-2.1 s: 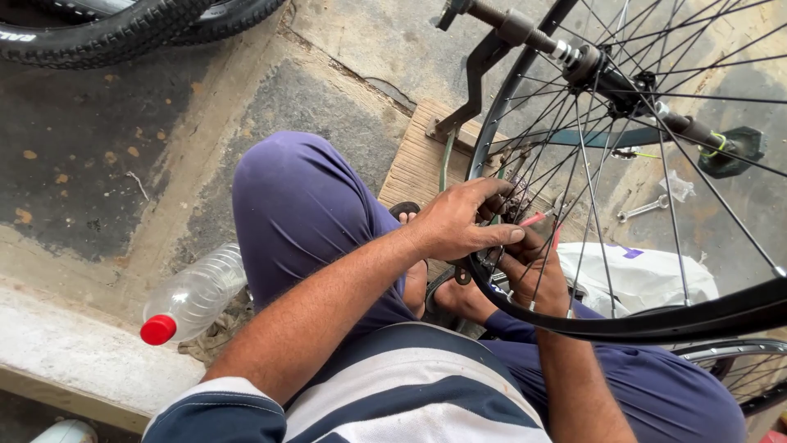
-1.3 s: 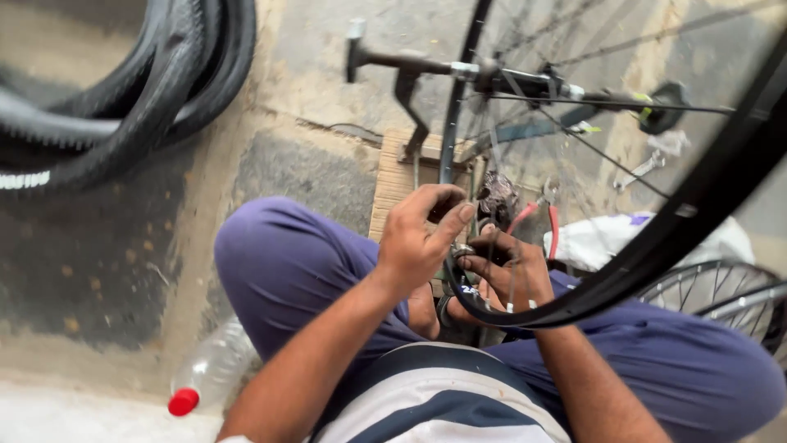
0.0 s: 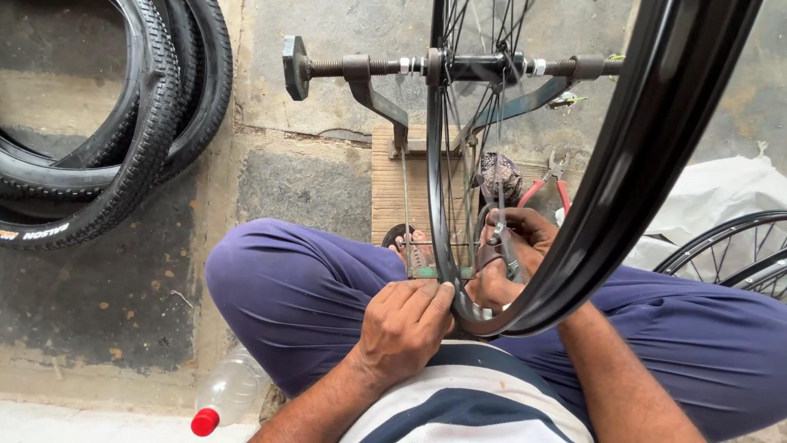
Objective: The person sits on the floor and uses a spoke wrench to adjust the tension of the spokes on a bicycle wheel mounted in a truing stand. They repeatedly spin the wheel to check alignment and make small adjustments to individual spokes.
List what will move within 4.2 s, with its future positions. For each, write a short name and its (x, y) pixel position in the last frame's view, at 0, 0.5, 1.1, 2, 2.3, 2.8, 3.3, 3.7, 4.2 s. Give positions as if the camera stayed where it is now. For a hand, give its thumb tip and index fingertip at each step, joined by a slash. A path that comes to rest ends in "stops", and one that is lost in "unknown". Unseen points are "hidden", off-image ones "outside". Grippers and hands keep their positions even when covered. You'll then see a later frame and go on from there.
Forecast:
black spoked bicycle wheel: (477, 69) (468, 78) (473, 62) (495, 59) (495, 60) (502, 53) (496, 50) (493, 48) (489, 50)
small round metal spoke wrench: (497, 231) (489, 228) (471, 228) (463, 239) (461, 239) (462, 235) (468, 227) (459, 233) (455, 234)
left hand: (445, 310)/(446, 281) (461, 326)/(453, 301) (442, 260)/(441, 250) (463, 213)/(440, 168) (463, 212)/(440, 165) (461, 195)/(446, 165) (452, 209)/(454, 187) (454, 216)/(452, 200) (450, 216)/(452, 203)
right hand: (497, 230)/(491, 214) (487, 236)/(491, 215) (480, 238)/(476, 213) (464, 241)/(465, 220) (464, 240)/(458, 222) (467, 242)/(477, 227) (473, 231)/(466, 213) (476, 237)/(463, 210) (459, 239)/(452, 222)

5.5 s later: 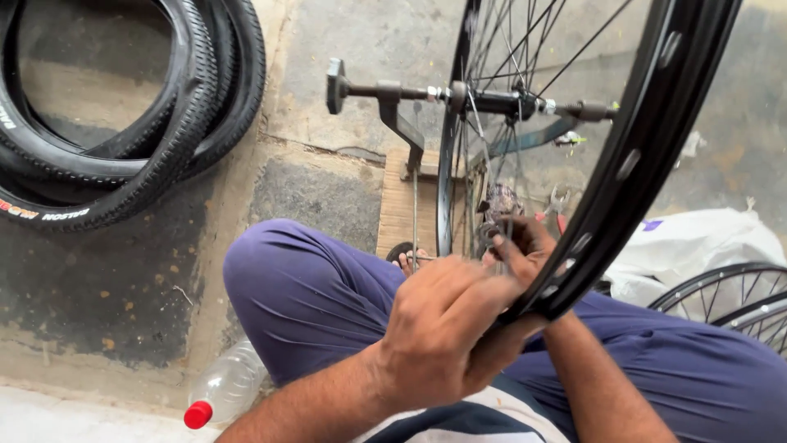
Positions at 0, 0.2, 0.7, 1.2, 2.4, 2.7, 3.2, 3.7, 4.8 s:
black spoked bicycle wheel: (496, 103) (495, 102) (493, 103) (499, 101) (496, 106) (497, 106) (494, 105) (517, 95) (497, 92)
small round metal spoke wrench: (492, 234) (499, 233) (495, 234) (495, 234) (497, 250) (496, 247) (502, 249) (474, 251) hidden
left hand: (529, 332)/(511, 291) (452, 318)/(457, 294) (448, 322)/(451, 297) (478, 166)/(478, 99) (459, 336)/(456, 305) (456, 332)/(456, 305) (460, 326)/(455, 302) (468, 231)/(466, 219) (467, 240)/(464, 221)
right hand: (497, 238)/(502, 226) (507, 236)/(511, 222) (501, 239)/(505, 225) (501, 238)/(504, 226) (496, 258)/(488, 270) (496, 257)/(491, 270) (503, 255)/(499, 248) (479, 261)/(475, 240) (480, 252)/(474, 235)

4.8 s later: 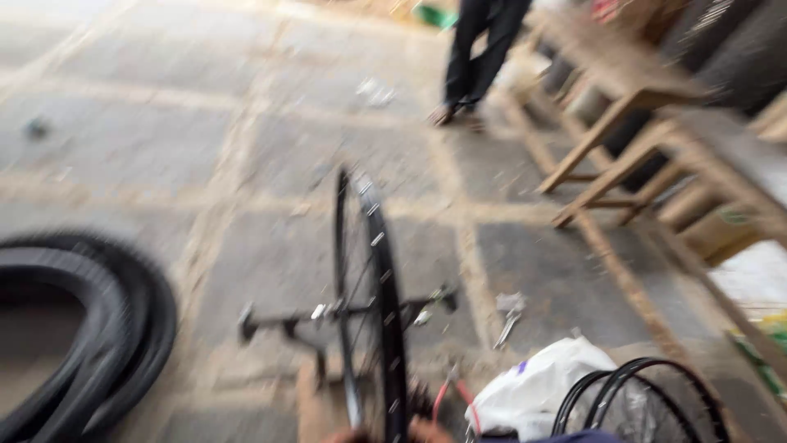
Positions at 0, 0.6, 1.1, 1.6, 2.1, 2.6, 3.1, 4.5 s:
small round metal spoke wrench: hidden hidden hidden hidden (413, 438) outside outside (402, 426)
left hand: (377, 434)/(371, 417) (373, 429)/(345, 391) (378, 433)/(356, 394) (380, 434)/(371, 397) (374, 419)/(374, 406) outside/(384, 432) outside/(362, 431) outside
right hand: (391, 442)/(382, 427) outside/(390, 439) outside/(390, 440) outside outside/(411, 429) outside outside (405, 424)/(404, 415)

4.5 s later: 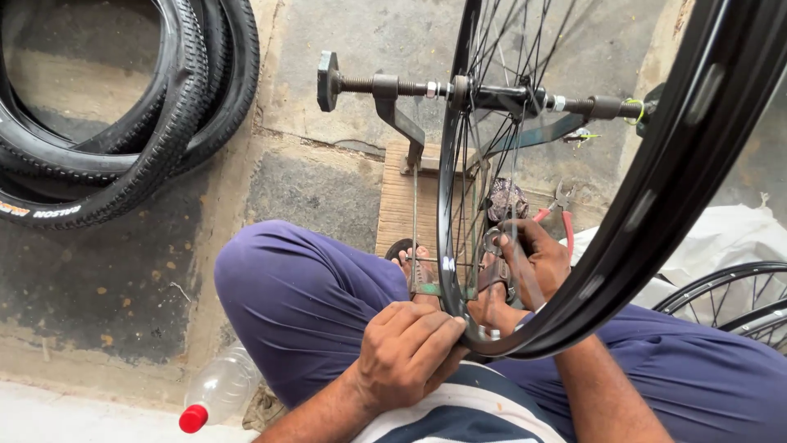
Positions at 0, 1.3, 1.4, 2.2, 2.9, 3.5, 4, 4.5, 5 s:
black spoked bicycle wheel: (500, 98) (523, 89) (522, 89) (505, 91) (498, 81) (531, 85) (489, 86) (499, 87) (551, 88)
small round metal spoke wrench: (498, 237) (465, 254) (466, 253) hidden hidden hidden hidden hidden hidden
left hand: (458, 343)/(455, 318) (478, 222)/(461, 185) (478, 223)/(461, 185) (456, 223)/(457, 207) (457, 249)/(442, 229) (523, 260)/(505, 225) (429, 269)/(431, 270) (454, 315)/(441, 292) (522, 240)/(544, 150)
right hand: (503, 238)/(504, 228) (459, 262)/(466, 256) (459, 267)/(465, 259) (463, 269)/(456, 246) (464, 239)/(455, 229) (464, 227)/(465, 214) (517, 227)/(511, 216) (516, 227)/(511, 217) (531, 233)/(523, 213)

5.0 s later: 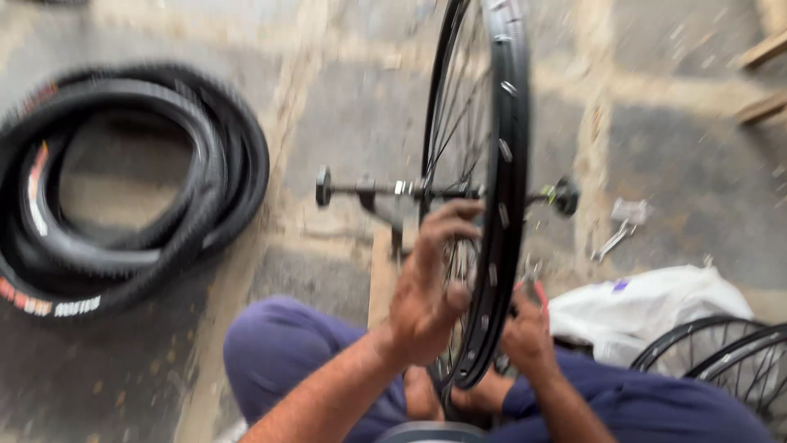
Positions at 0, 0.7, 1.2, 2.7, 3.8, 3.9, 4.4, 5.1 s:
small round metal spoke wrench: hidden (490, 320) (475, 330) (471, 331) (457, 312) (457, 314) (454, 325) hidden
left hand: (457, 288)/(473, 231) (407, 384)/(410, 376) (417, 405)/(414, 387) (441, 404)/(436, 372) (444, 292)/(444, 284) (445, 293)/(445, 283) (450, 298)/(450, 286) (451, 322)/(432, 307)
right hand: (500, 303)/(492, 287) (499, 322)/(492, 314) (476, 340)/(473, 337) (469, 336)/(464, 341) (459, 312)/(450, 295) (462, 319)/(456, 304) (455, 339)/(459, 321) (454, 319)/(444, 309)

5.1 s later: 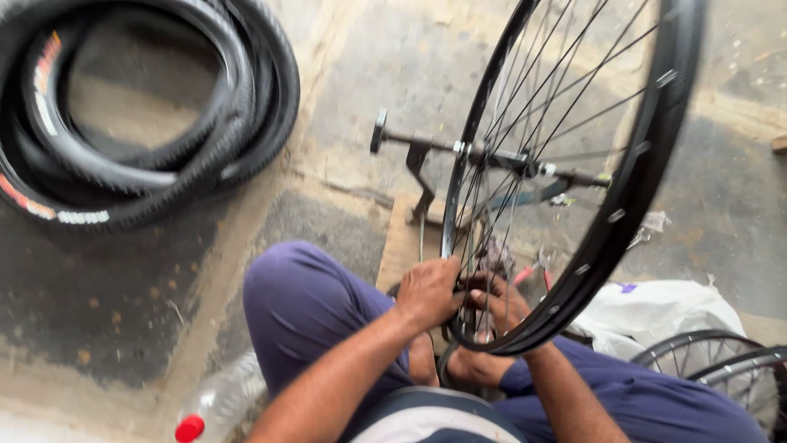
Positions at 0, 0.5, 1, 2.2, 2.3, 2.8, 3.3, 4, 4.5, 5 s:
small round metal spoke wrench: hidden hidden hidden (498, 288) (499, 288) (498, 291) (499, 290) (468, 291) stops
left hand: (466, 293)/(449, 275) (523, 326)/(509, 301) (445, 361)/(449, 333) (495, 384)/(479, 348) (501, 382)/(485, 350) (457, 366)/(461, 338) (473, 365)/(474, 341) (464, 265)/(461, 251) (465, 275)/(464, 260) (468, 297)/(455, 276)
right hand: (469, 290)/(460, 280) (481, 293)/(487, 263) (511, 295)/(512, 285) (505, 290)/(505, 281) (505, 291)/(504, 280) (508, 296)/(507, 286) (506, 290)/(506, 279) (474, 297)/(471, 281) (463, 304)/(469, 291) (475, 299)/(467, 281)

